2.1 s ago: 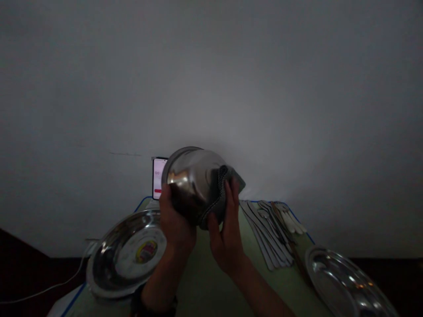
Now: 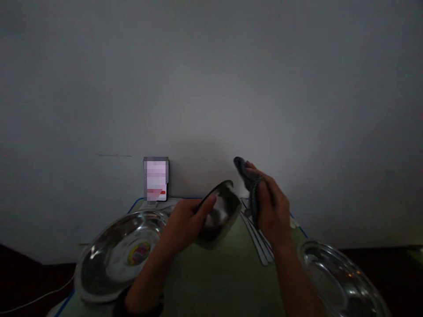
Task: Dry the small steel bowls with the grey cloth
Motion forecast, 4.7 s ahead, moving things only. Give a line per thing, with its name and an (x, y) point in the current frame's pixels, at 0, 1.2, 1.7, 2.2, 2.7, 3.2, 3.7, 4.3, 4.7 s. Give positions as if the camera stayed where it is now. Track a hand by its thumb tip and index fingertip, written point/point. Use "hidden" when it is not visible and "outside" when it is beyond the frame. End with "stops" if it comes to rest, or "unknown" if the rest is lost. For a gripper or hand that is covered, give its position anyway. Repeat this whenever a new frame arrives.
small steel bowl: (217, 214) (204, 178) (201, 190) (207, 237) (212, 212) (211, 209) (209, 207) (200, 184) (218, 199)
grey cloth: (251, 185) (233, 194) (217, 201) (227, 203) (235, 197) (226, 200) (233, 192) (227, 186) (252, 176)
left hand: (215, 198)/(202, 226) (203, 184)/(208, 210) (185, 184)/(191, 209) (199, 191)/(201, 205) (184, 185)/(191, 186) (193, 191)/(205, 190) (182, 185)/(189, 183) (173, 189)/(187, 176) (187, 182)/(196, 187)
right hand: (257, 183)/(246, 171) (213, 216)/(237, 186) (212, 210)/(220, 182) (217, 213)/(208, 189) (234, 192)/(229, 172) (204, 208)/(196, 189) (237, 182)/(227, 173) (228, 196)/(243, 177) (250, 179)/(241, 176)

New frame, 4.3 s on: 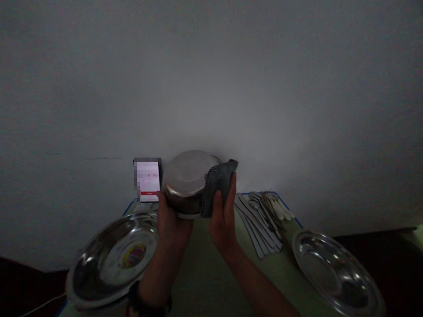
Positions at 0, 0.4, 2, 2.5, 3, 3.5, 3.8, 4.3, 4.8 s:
small steel bowl: (192, 182) (209, 197) (196, 185) (196, 218) (193, 217) (199, 186) (195, 222) (172, 186) (234, 224)
grey cloth: (217, 183) (243, 171) (241, 173) (232, 179) (230, 178) (248, 172) (228, 183) (216, 236) (222, 282)
left hand: (163, 190)/(178, 176) (177, 182)/(187, 187) (160, 189)/(167, 180) (179, 184)/(187, 180) (176, 185)/(183, 186) (164, 179)/(176, 185) (181, 189)/(185, 201) (149, 174)/(156, 190) (222, 241)/(228, 245)
right hand: (218, 193)/(234, 173) (241, 174)/(233, 173) (229, 189)/(227, 178) (235, 178)/(227, 184) (229, 180)/(221, 180) (246, 174)/(233, 170) (227, 183)/(219, 185) (219, 241)/(215, 227) (257, 207)/(241, 207)

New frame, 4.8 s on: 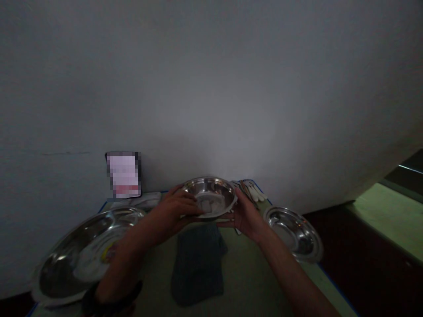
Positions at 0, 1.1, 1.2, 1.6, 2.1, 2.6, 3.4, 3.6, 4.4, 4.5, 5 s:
small steel bowl: (209, 198) (235, 213) (237, 213) (245, 222) (264, 235) (316, 251) (302, 244) stops
grey cloth: (199, 262) (199, 262) (199, 262) (199, 262) (199, 262) (199, 262) (199, 262) (199, 262) (192, 272) (193, 270) (226, 244)
stack of small steel bowls: (293, 233) (295, 238) (300, 241) (254, 210) (264, 228) (314, 240) (296, 233) (302, 239) stops
steel bowl with yellow sticker: (90, 255) (90, 255) (90, 255) (90, 255) (90, 255) (90, 255) (90, 255) (90, 255) (105, 234) (115, 230) (191, 227)
left hand: (202, 221)/(208, 224) (220, 194)/(214, 188) (220, 193)/(214, 185) (226, 199)/(224, 189) (249, 217)/(240, 204) (290, 240)/(287, 242) (264, 225)/(260, 230) (236, 224)/(234, 230) (128, 240)/(125, 241) (126, 233)/(121, 235) (192, 250)/(203, 241)
right hand: (233, 190)/(220, 193) (294, 218)/(293, 219) (296, 217)/(294, 219) (264, 196)/(262, 197) (268, 210)/(267, 203) (320, 224)/(318, 221) (287, 211)/(286, 202) (251, 213)/(249, 203) (190, 246)/(188, 233) (193, 243)/(191, 232) (233, 218)/(230, 211)

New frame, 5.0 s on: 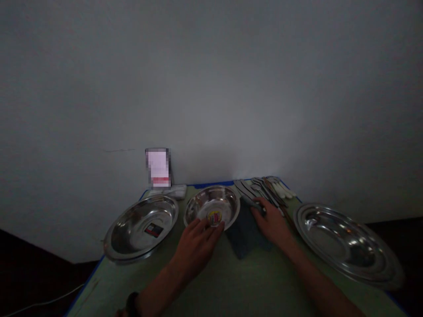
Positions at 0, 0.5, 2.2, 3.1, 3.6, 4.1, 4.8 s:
grey cloth: (247, 231) (270, 200) (248, 220) (221, 224) (216, 225) (234, 207) (225, 213)
steel bowl with yellow sticker: (212, 210) (216, 218) (220, 225) (225, 206) stops
left hand: (214, 231)/(224, 225) (201, 228)/(201, 211) (200, 219)/(205, 205) (201, 223)/(196, 219) (199, 220)/(192, 219) unknown
right hand: (254, 208)/(251, 202) (266, 194)/(268, 189) (245, 212)/(249, 198) (235, 254)/(223, 213) (209, 258)/(210, 231) (248, 201)/(250, 196) (242, 210)/(242, 190)

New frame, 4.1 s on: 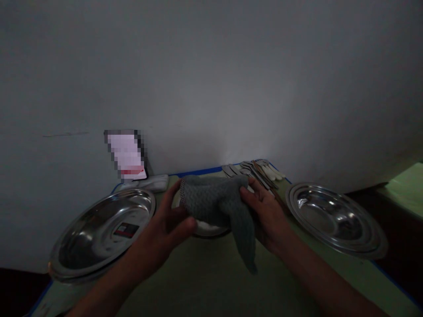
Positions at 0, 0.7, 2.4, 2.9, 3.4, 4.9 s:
grey cloth: (219, 204) (208, 211) (226, 204) (223, 183) stops
steel bowl with yellow sticker: (206, 224) (206, 224) (205, 208) (202, 203) (205, 196) (204, 184)
right hand: (239, 188)/(240, 182) (232, 200)/(231, 176) (234, 204)/(233, 181) (213, 185)/(221, 180) (218, 184)/(220, 184) (215, 184)/(217, 184)

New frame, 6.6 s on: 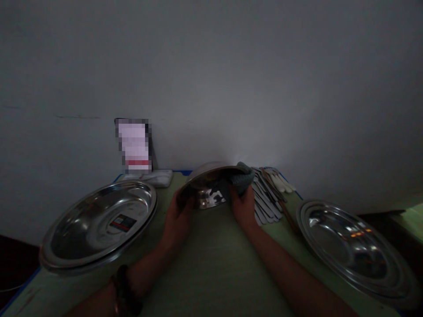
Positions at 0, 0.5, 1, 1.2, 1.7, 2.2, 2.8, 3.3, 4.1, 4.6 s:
steel bowl with yellow sticker: (213, 185) (215, 186) (215, 184) (212, 183) (211, 185) (212, 184) (210, 183) (209, 185) (207, 181) (205, 180)
left hand: (194, 196)/(192, 188) (192, 195)/(188, 185) (197, 194)/(193, 185) (199, 197)/(196, 192) (195, 194)/(190, 184) (203, 200)/(196, 186) (199, 196)/(196, 187) (196, 197)/(193, 186) (196, 195)/(194, 188) (194, 194)/(187, 183)
right hand: (231, 184)/(234, 176) (230, 184)/(235, 179) (232, 184)/(237, 178) (232, 183)/(236, 179) (231, 184)/(232, 180) (228, 184)/(229, 185) (233, 182)/(230, 183) unknown

